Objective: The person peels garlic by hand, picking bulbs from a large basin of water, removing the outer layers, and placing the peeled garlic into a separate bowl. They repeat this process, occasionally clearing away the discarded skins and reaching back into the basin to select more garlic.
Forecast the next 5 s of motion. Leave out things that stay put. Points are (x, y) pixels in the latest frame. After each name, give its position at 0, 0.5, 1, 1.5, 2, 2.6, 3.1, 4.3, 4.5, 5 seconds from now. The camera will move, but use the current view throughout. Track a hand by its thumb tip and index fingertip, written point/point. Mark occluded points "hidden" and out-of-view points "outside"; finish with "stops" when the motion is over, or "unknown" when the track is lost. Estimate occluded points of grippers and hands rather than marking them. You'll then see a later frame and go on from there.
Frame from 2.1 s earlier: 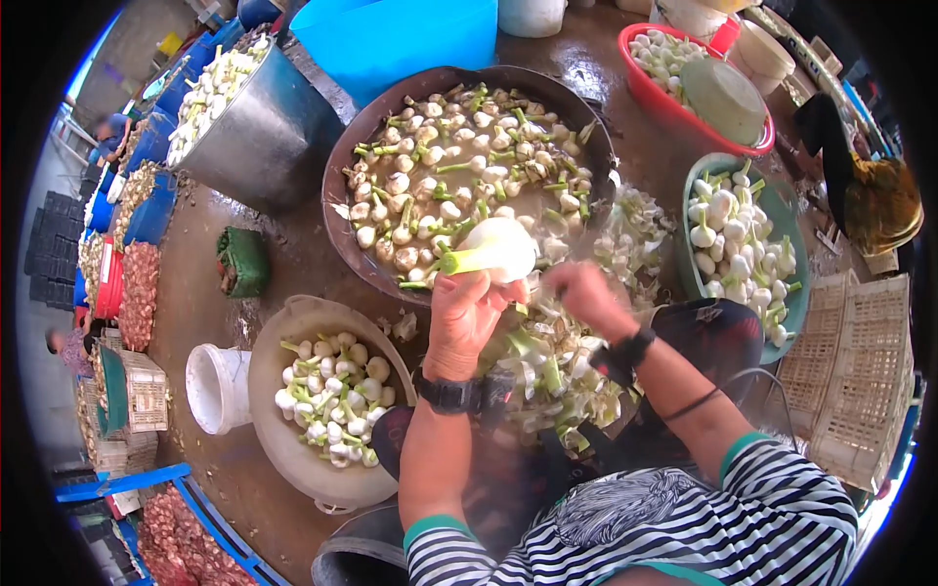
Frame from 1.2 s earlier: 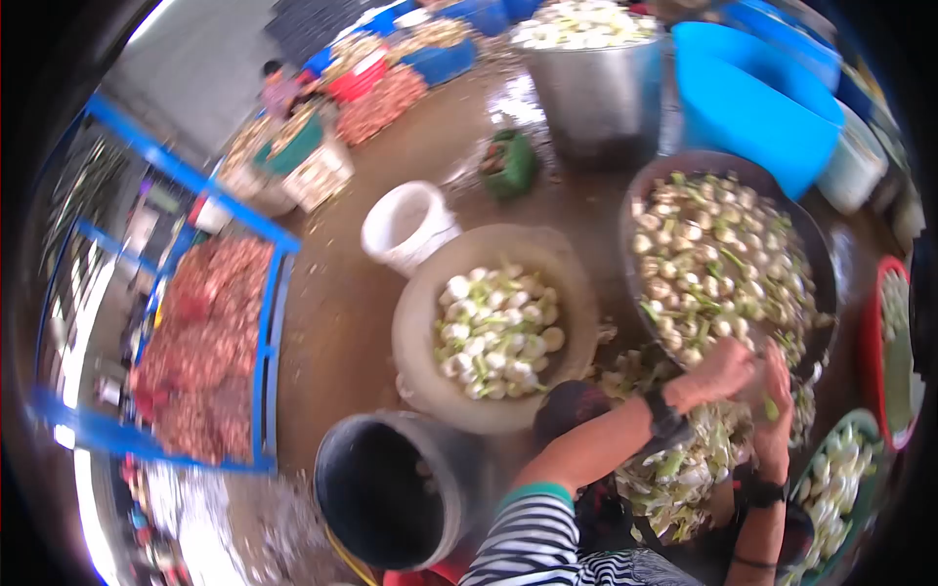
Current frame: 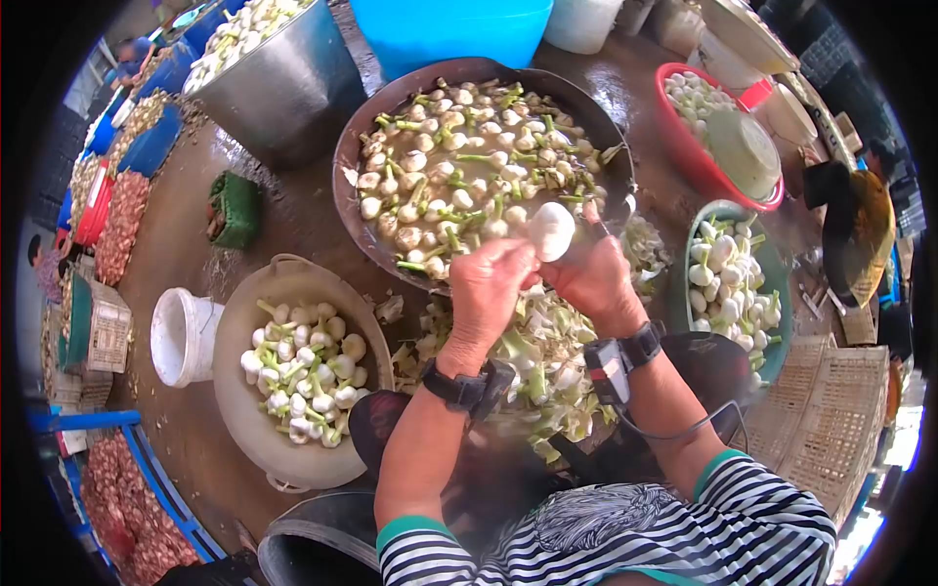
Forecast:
white garlic bulb with green stem: (550, 231) (494, 225) hidden hidden hidden hidden hidden hidden hidden hidden
white garlic bulb with green stem: hidden hidden hidden (450, 158) (425, 195) (461, 206) (466, 222) (490, 214) (502, 216) (482, 223)
left hand: (527, 247)/(531, 244) (499, 249)/(503, 243) (474, 254)/(479, 243) (488, 259)/(491, 250) (454, 203)/(413, 185) (480, 224)/(445, 186) (437, 212)/(481, 217) (488, 246)/(474, 219) (486, 248)/(475, 218) (439, 236)/(447, 210)
right hand: (590, 204)/(542, 210) (524, 193)/(482, 205) (447, 175)/(450, 179) (452, 146)/(448, 149) (450, 163)/(430, 174) (501, 182)/(481, 166) (503, 216)/(488, 221) (552, 203)/(537, 192) (542, 210)/(533, 198) (538, 218)/(525, 196)

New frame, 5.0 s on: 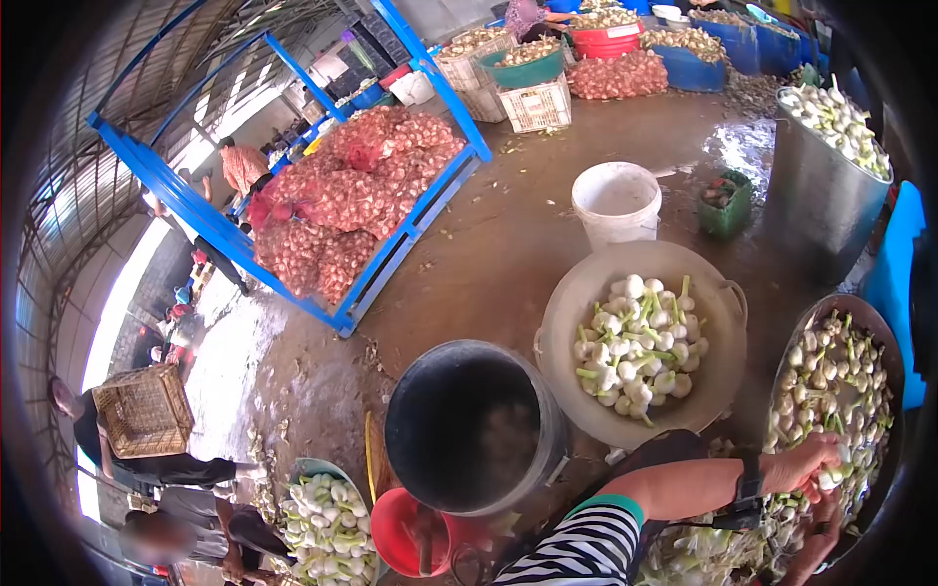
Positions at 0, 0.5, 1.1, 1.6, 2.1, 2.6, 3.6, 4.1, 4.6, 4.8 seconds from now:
white garlic bulb with green stem: (830, 475) (809, 498) (804, 508) (813, 497) (821, 481) (830, 476) (846, 447) (841, 445) hidden hidden
left hand: (836, 460)/(844, 452) (817, 495)/(823, 486) (815, 508)/(807, 516) (818, 471)/(805, 481) (814, 504)/(831, 479) (827, 484)/(829, 479) (842, 448)/(851, 430) (841, 445)/(842, 460) (824, 468)/(820, 485) (822, 494)/(817, 505)
right hand: (828, 509)/(839, 490) (820, 513)/(828, 495) (772, 526)/(780, 511) (813, 515)/(830, 497) (811, 513)/(834, 487) (818, 512)/(823, 510) (837, 484)/(859, 462) (823, 467)/(824, 456) (801, 458)/(805, 448) (834, 433)/(842, 419)

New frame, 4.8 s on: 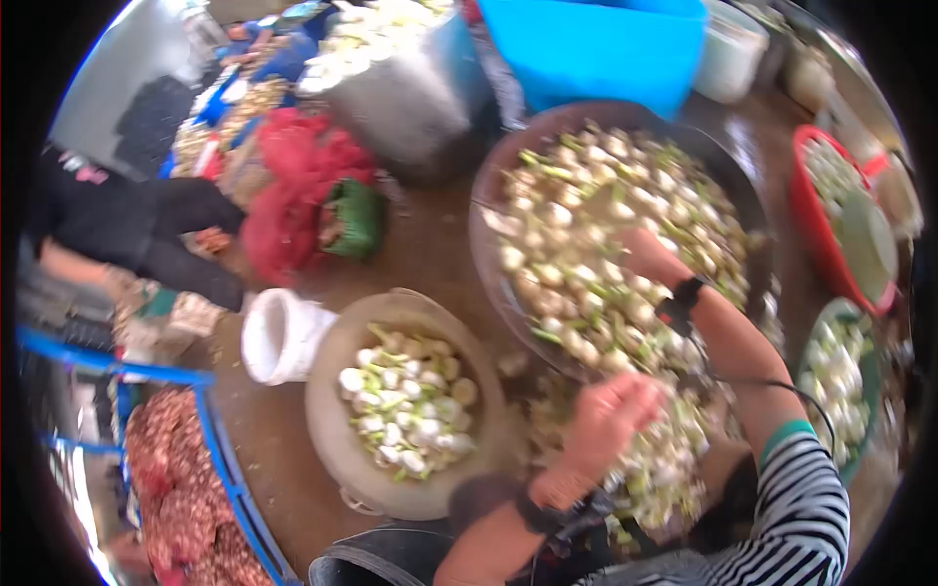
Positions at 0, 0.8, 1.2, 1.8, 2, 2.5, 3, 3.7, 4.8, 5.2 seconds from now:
white garlic bulb with green stem: hidden hidden (613, 294) (676, 375) (665, 395) (661, 399) (659, 385) (674, 364) (675, 430) (667, 395)
left hand: (651, 389)/(663, 396) (683, 376)/(685, 382) (624, 329)/(614, 320) (680, 406)/(665, 347) (676, 412)/(663, 342) (670, 418)/(660, 336) (667, 389)/(646, 331) (660, 363)/(643, 341) (692, 411)/(697, 394) (669, 382)/(660, 360)
right hand: (620, 258)/(613, 236) (581, 260)/(583, 252) (627, 291)/(613, 284) (697, 377)/(679, 352) (690, 398)/(679, 376) (708, 409)/(677, 378) (691, 391)/(676, 381) (688, 377)/(683, 355) (709, 420)/(687, 400) (687, 398)/(685, 377)

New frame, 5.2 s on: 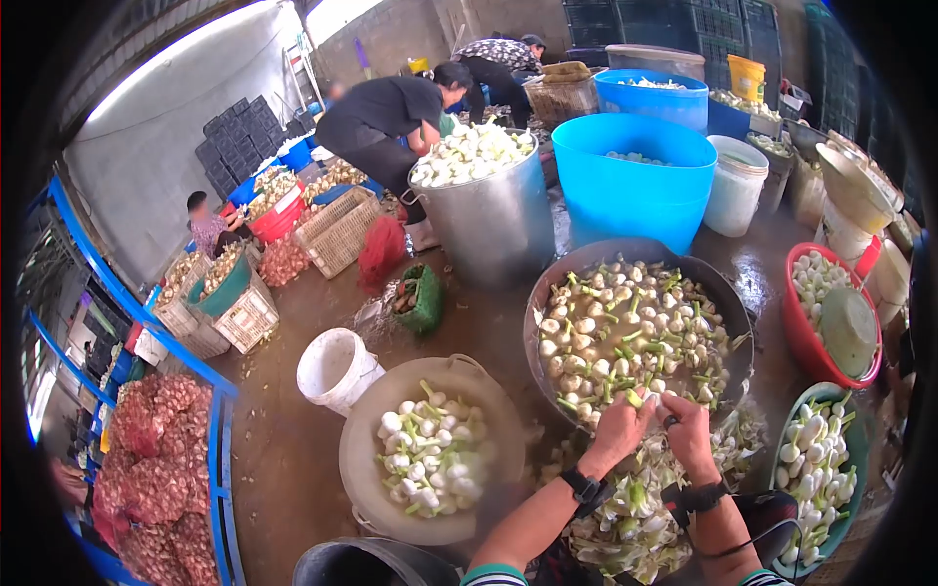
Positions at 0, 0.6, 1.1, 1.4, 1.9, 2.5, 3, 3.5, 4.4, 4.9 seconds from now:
white garlic bulb with green stem: (649, 412) (642, 404) (647, 408) (628, 397) (625, 389) (635, 408) (625, 395) (640, 403) (628, 402) (579, 390)
left hand: (650, 402)/(645, 394) (642, 394)/(637, 382) (639, 396)/(643, 388) (610, 375)/(625, 369) (612, 366)/(641, 375) (622, 384)/(641, 395) (611, 377)/(627, 382) (629, 381)/(642, 379) (626, 373)/(628, 377) (563, 369)/(579, 369)
right hand: (662, 408)/(661, 398) (659, 416)/(654, 413) (660, 416)/(662, 414) (657, 407)/(646, 411) (674, 391)/(672, 389) (668, 421)/(668, 392) (646, 446)/(641, 443) (664, 397)/(655, 395) (653, 399)/(645, 404) (598, 430)/(598, 430)

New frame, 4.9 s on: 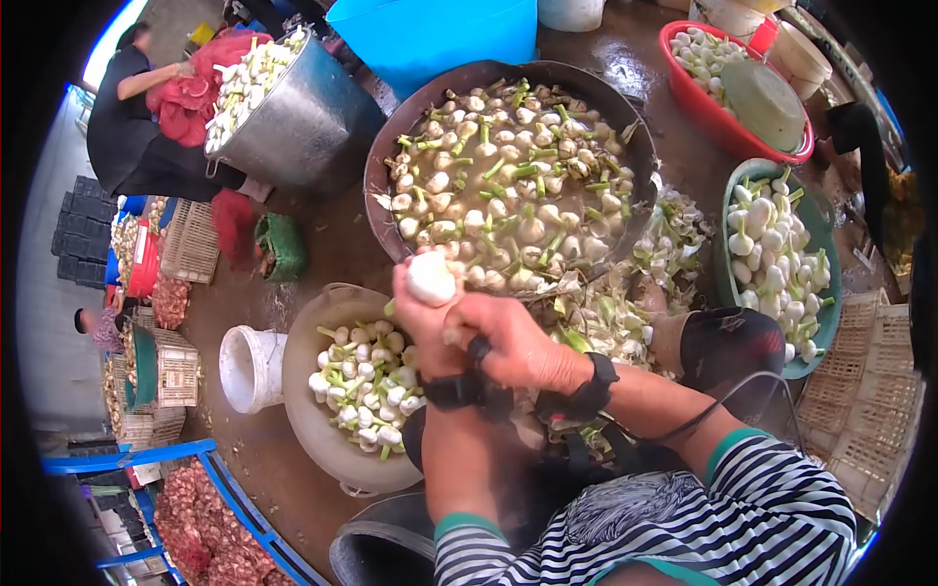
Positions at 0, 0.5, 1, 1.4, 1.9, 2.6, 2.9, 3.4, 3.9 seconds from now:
white garlic bulb with green stem: hidden hidden (494, 243) (495, 257) (486, 282) (517, 287) (442, 287) (482, 276) (502, 289)
left hand: (400, 264)/(419, 254) (383, 267)/(403, 258) (522, 258)/(488, 228) (520, 262)/(479, 232) (464, 278)/(502, 249) (484, 257)/(508, 255) (401, 261)/(439, 223) (483, 258)/(474, 228) (509, 279)/(500, 236)
right hand: (458, 333)/(458, 333) (542, 227)/(534, 205) (496, 212)/(491, 205) (500, 228)/(492, 227) (526, 259)/(511, 253) (560, 249)/(551, 247) (581, 288)/(566, 282) (497, 286)/(507, 295) (536, 293)/(531, 294)

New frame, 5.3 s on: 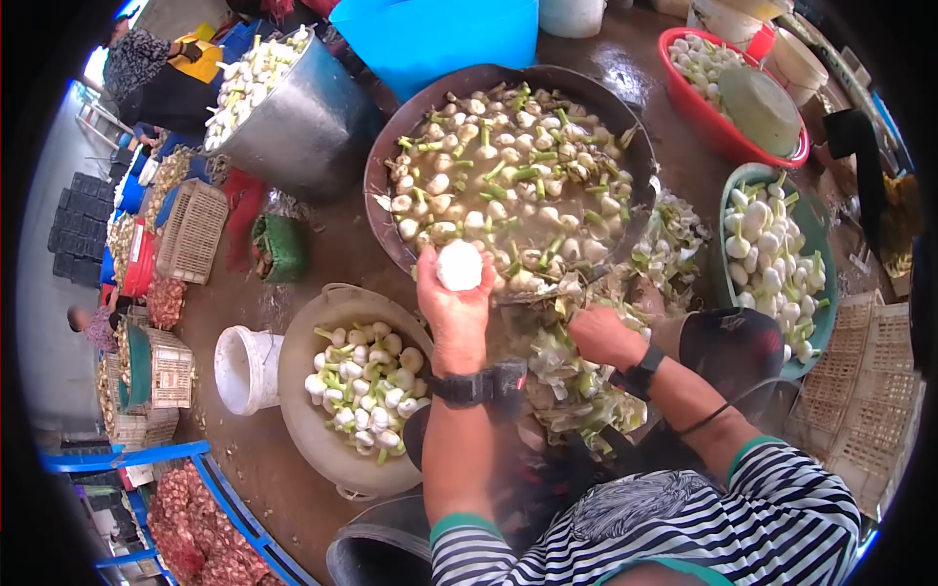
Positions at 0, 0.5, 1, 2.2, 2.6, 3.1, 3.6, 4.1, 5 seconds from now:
white garlic bulb with green stem: (459, 265) (453, 270) (510, 285) (507, 286) (529, 302) (525, 294) (527, 295) (511, 304) (504, 324)
garlic bulb with long green stem: hidden hidden (497, 237) (501, 249) (513, 255) (518, 234) (519, 244) (526, 249) (505, 266)
left hand: (422, 249)/(455, 241) (430, 247)/(435, 234) (517, 248)/(486, 220) (538, 261)/(480, 223) (537, 268)/(507, 228) (522, 253)/(513, 222) (529, 259)/(503, 230) (509, 264)/(506, 225) (521, 294)/(512, 235)
right hand: (573, 334)/(562, 329) (517, 249)/(516, 249) (535, 194)/(522, 187) (530, 233)/(518, 230) (548, 243)/(539, 243) (550, 236)/(533, 232) (560, 253)/(553, 240) (594, 247)/(590, 241) (572, 267)/(559, 266)

